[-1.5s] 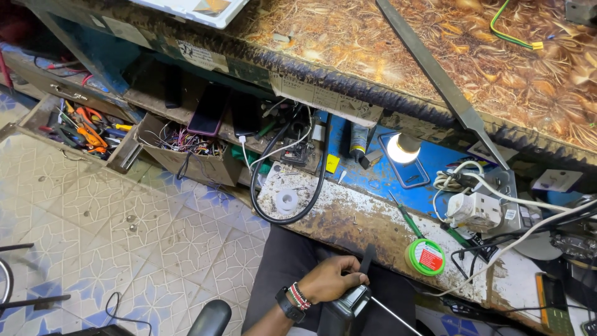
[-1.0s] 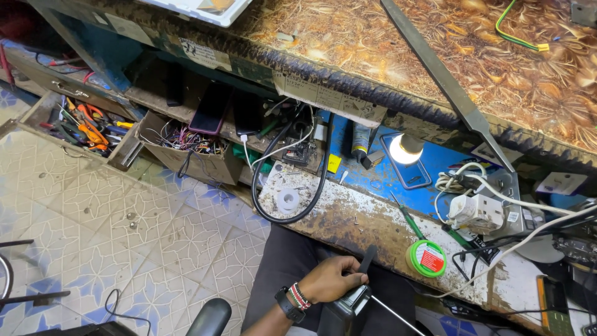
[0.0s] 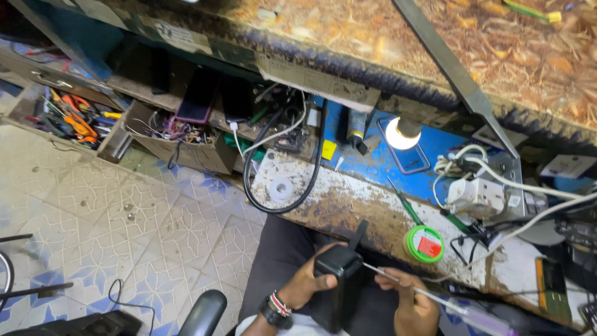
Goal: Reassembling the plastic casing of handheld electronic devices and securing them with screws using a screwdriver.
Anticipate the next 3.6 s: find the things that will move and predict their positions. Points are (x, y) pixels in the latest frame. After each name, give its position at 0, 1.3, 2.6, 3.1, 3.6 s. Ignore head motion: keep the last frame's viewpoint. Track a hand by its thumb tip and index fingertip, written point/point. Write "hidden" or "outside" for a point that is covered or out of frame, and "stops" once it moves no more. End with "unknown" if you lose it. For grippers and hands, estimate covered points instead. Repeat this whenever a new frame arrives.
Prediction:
black plastic device with strap: (338, 285) (310, 260) (323, 266) (326, 263) (330, 267)
purple-handled screwdriver: (440, 301) (414, 252) (450, 321) (420, 324) (409, 316)
left hand: (336, 280)/(344, 245) (272, 226)/(335, 214) (290, 228)/(333, 216) (304, 231)/(326, 216) (312, 234)/(332, 220)
right hand: (406, 275)/(387, 270) (386, 232)/(374, 222) (396, 296)/(392, 292) (370, 300)/(364, 296) (359, 283)/(358, 304)

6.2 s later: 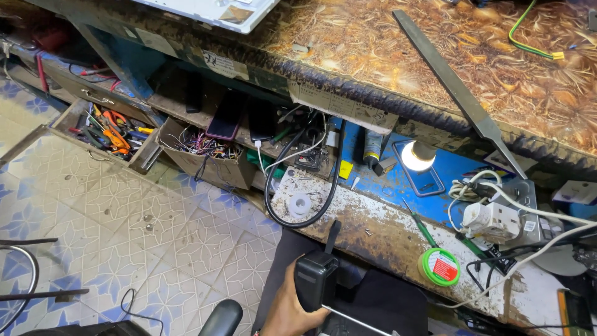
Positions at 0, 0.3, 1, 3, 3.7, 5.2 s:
black plastic device with strap: (315, 280) (316, 277) (320, 275) (293, 258) (288, 270) (297, 268)
purple-handled screwdriver: hidden hidden (377, 335) hidden (310, 325) (305, 327)
dark blue keypad phone: hidden hidden hidden outside (407, 278) (441, 278)
left hand: (330, 304)/(305, 255) (330, 304)/(301, 247) (336, 297)/(303, 247) (304, 267)/(267, 236) (297, 277)/(266, 239) (306, 271)/(275, 237)

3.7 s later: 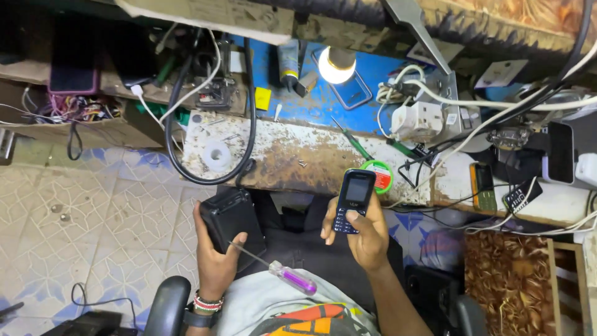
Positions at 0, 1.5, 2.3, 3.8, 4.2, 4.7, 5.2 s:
black plastic device with strap: (233, 227) (242, 222) (249, 222) (284, 135) stops
purple-handled screwdriver: (272, 267) (270, 269) (308, 272) (348, 168) (336, 143) stops
dark blue keypad phone: (354, 202) (387, 185) (383, 166) stops
black charging cable: hidden hidden hidden hidden hidden (394, 209) (371, 233)
left hand: (243, 233)/(196, 204) (250, 226)/(205, 199) (261, 231)/(210, 200) (288, 125)/(245, 107) (284, 133)/(267, 112) (362, 245)/(364, 231) (357, 212)/(362, 211)
right hand: (350, 211)/(344, 190) (392, 185)/(392, 172) (346, 296)/(327, 266) (348, 185)/(346, 173) (356, 214)/(354, 203) (377, 204)/(378, 205) (398, 248)/(389, 234)

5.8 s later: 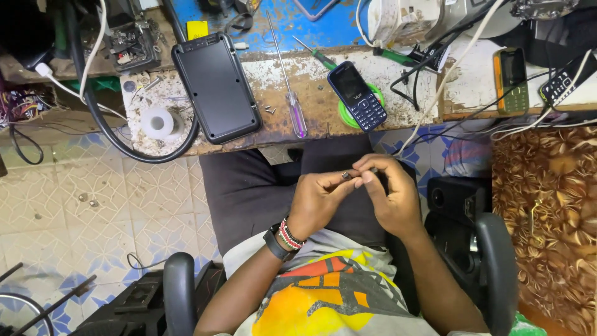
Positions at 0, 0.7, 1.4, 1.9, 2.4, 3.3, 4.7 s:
dark blue keypad phone: (357, 95) (356, 99) (353, 107) (347, 104) (343, 115) (347, 128) (349, 132)
black charging cable: (356, 175) (396, 150) (392, 154) (386, 152) (381, 168) (366, 187) (363, 187)
left hand: (358, 183)/(360, 173) (359, 79)/(330, 66) (343, 80)/(351, 99) (326, 76)/(336, 92) (329, 93)/(329, 86) (360, 152)/(371, 116) (359, 154)/(373, 122)
right hand: (365, 169)/(359, 167) (401, 154)/(394, 140) (391, 153)/(398, 144) (384, 153)/(391, 145) (376, 161)/(381, 152) (352, 180)/(350, 172) (353, 180)/(348, 173)

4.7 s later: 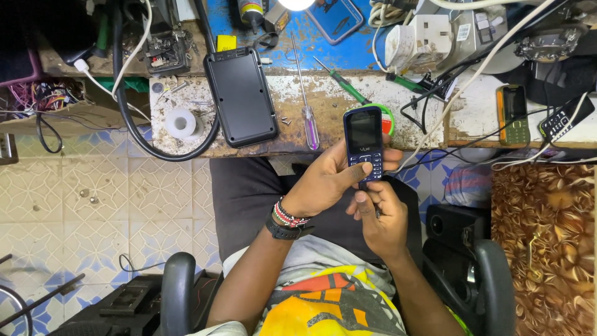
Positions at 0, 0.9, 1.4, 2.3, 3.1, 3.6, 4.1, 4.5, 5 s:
dark blue keypad phone: (364, 145) (371, 143) (383, 119) (380, 115) (383, 116) (367, 145) (362, 146) stops
black charging cable: (371, 200) (367, 193) (384, 169) (384, 163) (394, 157) (386, 192) (403, 167) (404, 165) (394, 193)
left hand: (372, 166)/(387, 138) (375, 162)/(389, 143) (338, 169)/(344, 149) (226, 131)/(198, 116) (290, 168)/(297, 160) (387, 156)/(376, 132) (377, 152)/(371, 132) (377, 151)/(372, 135) (379, 161)/(369, 141)
right hand: (362, 192)/(357, 185) (394, 172)/(369, 182) (404, 143)/(386, 154) (394, 162)/(399, 156) (373, 143)/(404, 119) (369, 175)/(385, 157) (379, 179)/(378, 161) stops

